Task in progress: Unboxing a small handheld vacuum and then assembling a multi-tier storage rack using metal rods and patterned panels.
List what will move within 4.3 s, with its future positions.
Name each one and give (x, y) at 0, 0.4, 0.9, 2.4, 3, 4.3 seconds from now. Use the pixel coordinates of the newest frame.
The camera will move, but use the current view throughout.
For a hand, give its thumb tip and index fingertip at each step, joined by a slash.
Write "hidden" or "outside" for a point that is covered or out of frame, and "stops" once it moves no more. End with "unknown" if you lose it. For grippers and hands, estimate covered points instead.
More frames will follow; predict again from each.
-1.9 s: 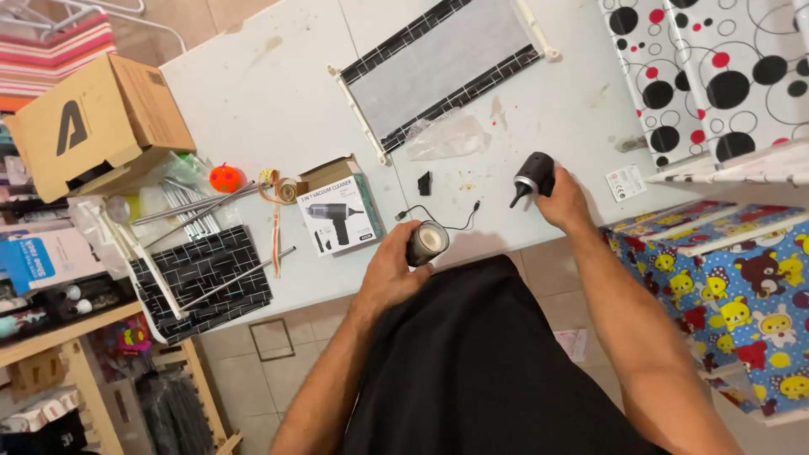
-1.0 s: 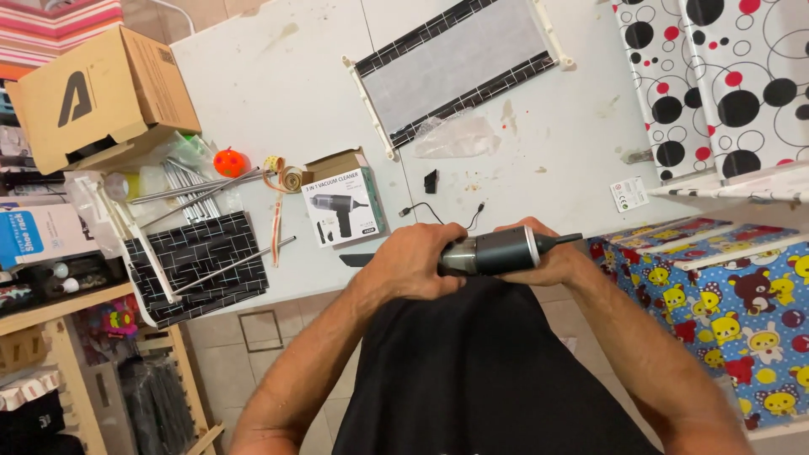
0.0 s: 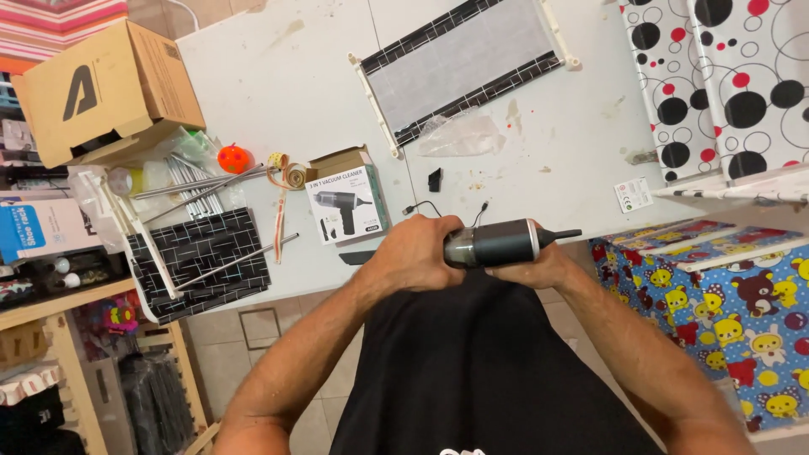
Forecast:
black handheld vacuum body: (504, 243) (506, 235) (499, 233) (517, 266) (434, 266) (323, 312)
translucent vacuum dust cup: (459, 248) (466, 241) (464, 234) (464, 275) (389, 278) (305, 311)
long black crevice nozzle: (359, 257) (362, 246) (362, 237) (422, 278) (329, 288) (235, 318)
black conical blower nozzle: (552, 236) (550, 229) (542, 229) (558, 256) (468, 256) hidden
left hand: (458, 275)/(457, 242) (459, 264)/(455, 229) (454, 250)/(452, 225) (431, 292)/(414, 286) (336, 300)/(328, 297) (253, 329)/(255, 318)
right hand: (485, 269)/(490, 252) (488, 267)/(488, 251) (476, 264)/(480, 265) (497, 293)/(500, 271) (418, 300)/(410, 273) (322, 335)/(313, 302)

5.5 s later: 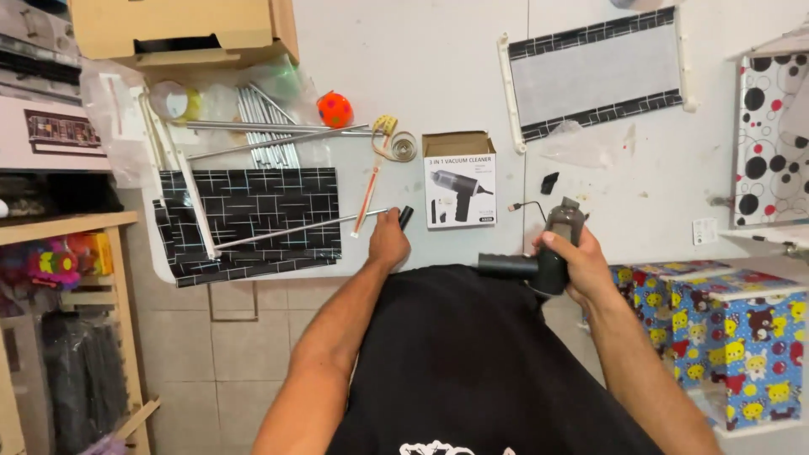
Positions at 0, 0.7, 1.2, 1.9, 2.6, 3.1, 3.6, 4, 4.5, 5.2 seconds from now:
black handheld vacuum body: (546, 270) (451, 199) (450, 199) (432, 216) (471, 216) (458, 197) (457, 205) (445, 221) (442, 229) (435, 238)
translucent vacuum dust cup: (564, 222) (410, 172) (409, 176) (399, 183) (498, 205) (482, 203) (471, 214) (464, 226) (462, 237) (464, 245)
black conical blower nozzle: hidden (481, 207) (472, 211) (474, 198) hidden hidden hidden hidden (465, 199) (465, 199)
left hand: (398, 234)/(397, 214) (457, 204)/(453, 196) (451, 204)/(453, 212) (434, 228)/(426, 219) (484, 267)/(468, 186) (443, 172)/(440, 177) (450, 180)/(441, 187) (433, 197)/(429, 198) (443, 218)/(430, 209) (453, 243)/(441, 231)
right hand: (543, 236)/(550, 229) (493, 210)/(484, 225) (480, 212)/(482, 233) (473, 205)/(490, 205) (494, 185)/(488, 205) (488, 181)/(480, 202) (457, 222)/(467, 206) (464, 237)/(463, 220) (461, 257)/(457, 243) (462, 269)/(458, 244)

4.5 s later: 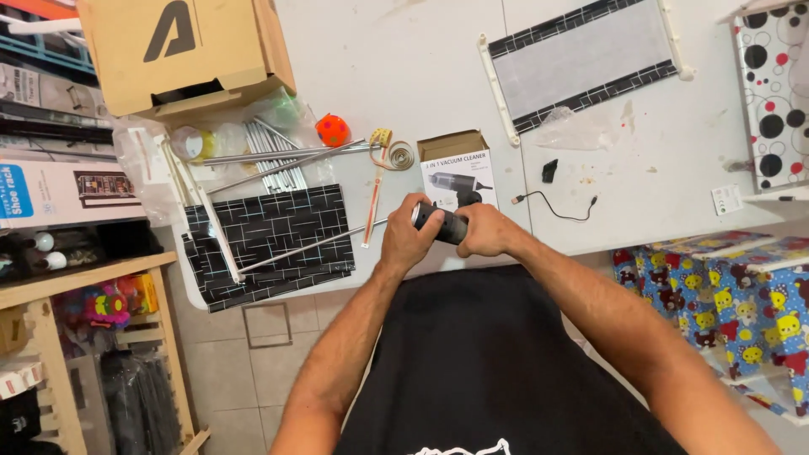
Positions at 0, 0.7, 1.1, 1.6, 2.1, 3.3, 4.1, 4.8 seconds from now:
black handheld vacuum body: (441, 224) (438, 235) (437, 231) (438, 225) (392, 228) (441, 229) (448, 225) (448, 225)
translucent vacuum dust cup: (465, 231) (469, 239) (468, 237) (472, 231) (495, 238) (480, 233) stops
black conical blower nozzle: (471, 198) (471, 198) (471, 198) (471, 198) (471, 198) (471, 198) (514, 167) hidden
small white vacuum cleaner box: (459, 178) (459, 178) (459, 178) (459, 178) (459, 178) (459, 178) (468, 177) (473, 155)
left hand: (439, 212)/(428, 206) (454, 235)/(443, 227) (445, 241)/(434, 220) (454, 245)/(430, 212) (400, 239)/(386, 216) (430, 243)/(422, 228) (451, 180)/(445, 161) (473, 182)/(462, 185)
right hand: (464, 249)/(459, 237) (467, 262)/(462, 239) (463, 258)/(458, 233) (475, 253)/(463, 222) (496, 258)/(495, 230) (556, 200)/(558, 192) (518, 161)/(518, 156) (496, 172)/(499, 148)

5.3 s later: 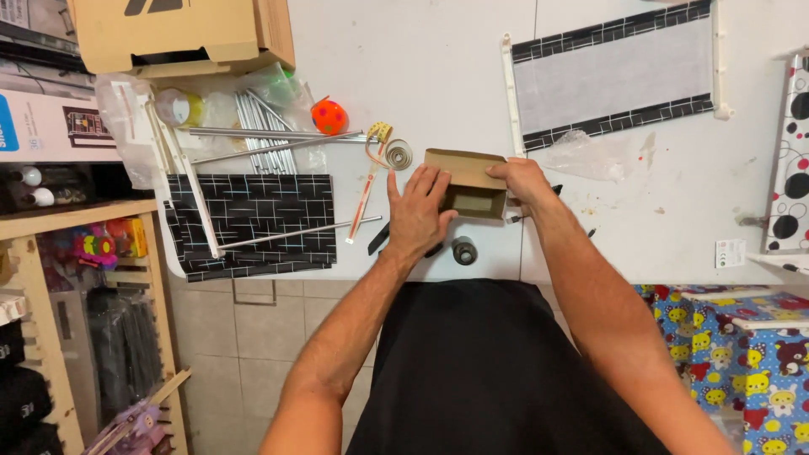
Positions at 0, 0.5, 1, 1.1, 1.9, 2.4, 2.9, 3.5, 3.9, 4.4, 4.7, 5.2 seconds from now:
black handheld vacuum body: (434, 249) (434, 249) (434, 249) (434, 249) (434, 249) (434, 249) (434, 249) (434, 249) (434, 249) (412, 251) (418, 248) (409, 252)
clear bubble wrap bag: (590, 155) (590, 155) (590, 155) (590, 155) (587, 146) (557, 255) (479, 280) (432, 373) (375, 349) (306, 299) (296, 296) (293, 296)
left hand: (458, 214)/(449, 177) (455, 217)/(437, 173) (441, 219)/(427, 174) (442, 220)/(427, 177) (434, 217)/(413, 167) (510, 253)/(504, 186) (439, 251)/(446, 252) (436, 383)/(421, 355) (373, 379)/(362, 345) (293, 306)/(294, 296) (270, 299)/(269, 304) (287, 315)/(285, 292)
right hand: (486, 170)/(491, 171) (471, 200)/(470, 176) (489, 225)/(501, 178) (483, 224)/(498, 180) (590, 169)/(585, 159) (556, 239)/(576, 227) (523, 347)/(509, 261) (443, 345)/(445, 346) (381, 323)/(388, 326) (373, 269)/(398, 243) (394, 271)/(409, 267) (407, 274)/(420, 268)

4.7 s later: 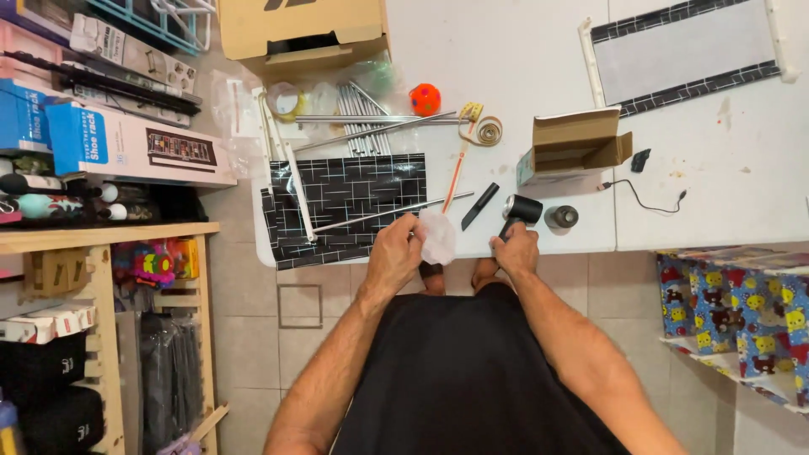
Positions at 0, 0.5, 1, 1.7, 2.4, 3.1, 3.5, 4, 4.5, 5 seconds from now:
black handheld vacuum body: (522, 211) (511, 217) (459, 281) (549, 230) (557, 221) (495, 271) (498, 267) (502, 245) (503, 232) (506, 224)
clear bubble wrap bag: (436, 236) (429, 241) (447, 233) (457, 253) (469, 238) (480, 197) (476, 207) (475, 200) (484, 191) (490, 198)
left hand: (417, 234)/(418, 238) (431, 253)/(429, 230) (431, 247)/(455, 221) (432, 256)/(446, 253) (450, 238)/(439, 242) (470, 241)/(471, 247) (473, 252)/(480, 252) (480, 260)/(483, 264) (471, 247)/(458, 229) (500, 250)/(485, 206)
right hand: (494, 240)/(508, 236) (509, 240)/(517, 238) (506, 304)/(489, 273) (498, 276)/(510, 267) (516, 259)/(545, 242) (521, 316)/(537, 224) (517, 310)/(519, 247) (499, 286)/(527, 241) (492, 272)/(544, 224) (496, 265)/(532, 240)

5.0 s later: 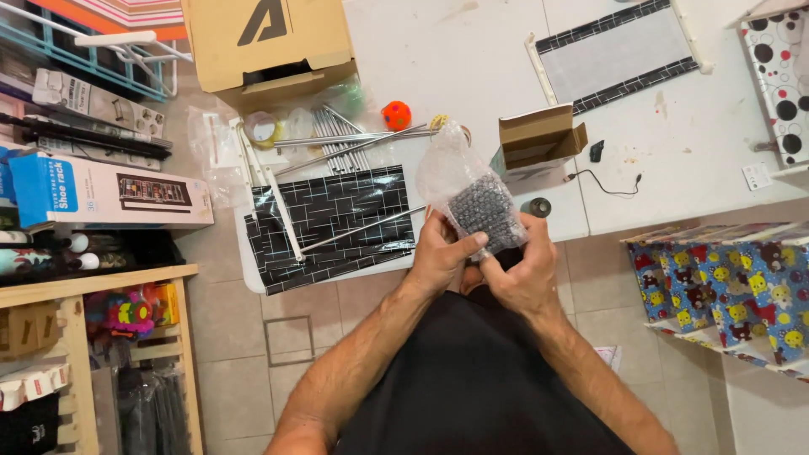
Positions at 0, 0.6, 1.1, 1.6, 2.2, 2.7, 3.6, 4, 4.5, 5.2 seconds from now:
black handheld vacuum body: (485, 212) (472, 218) (470, 281) (474, 297) (493, 291) (548, 270) (605, 213) (584, 175) (650, 151) (641, 132)
translucent vacuum dust cup: (537, 209) (537, 209) (537, 209) (537, 209) (537, 209) (537, 209) (537, 209) (533, 205) (528, 200) (565, 142)
clear bubble wrap bag: (468, 190) (467, 209) (469, 281) (475, 294) (501, 295) (559, 274) (612, 209) (589, 168) (650, 153) (644, 133)
left hand: (484, 236)/(464, 199) (487, 256)/(483, 224) (459, 297)/(481, 260) (478, 263)/(490, 262) (479, 305)/(513, 258) (560, 287)/(552, 258) (618, 232)/(599, 210) (564, 149)/(563, 155) (534, 219)/(534, 207) (558, 160)/(547, 139)
right hand: (483, 249)/(511, 220) (474, 251)/(497, 215) (486, 274)/(494, 225) (486, 254)/(484, 249) (514, 287)/(529, 290) (562, 292)/(563, 234) (614, 210)/(601, 184) (614, 187)/(601, 167) (650, 176)/(656, 168) (653, 153)/(653, 144)

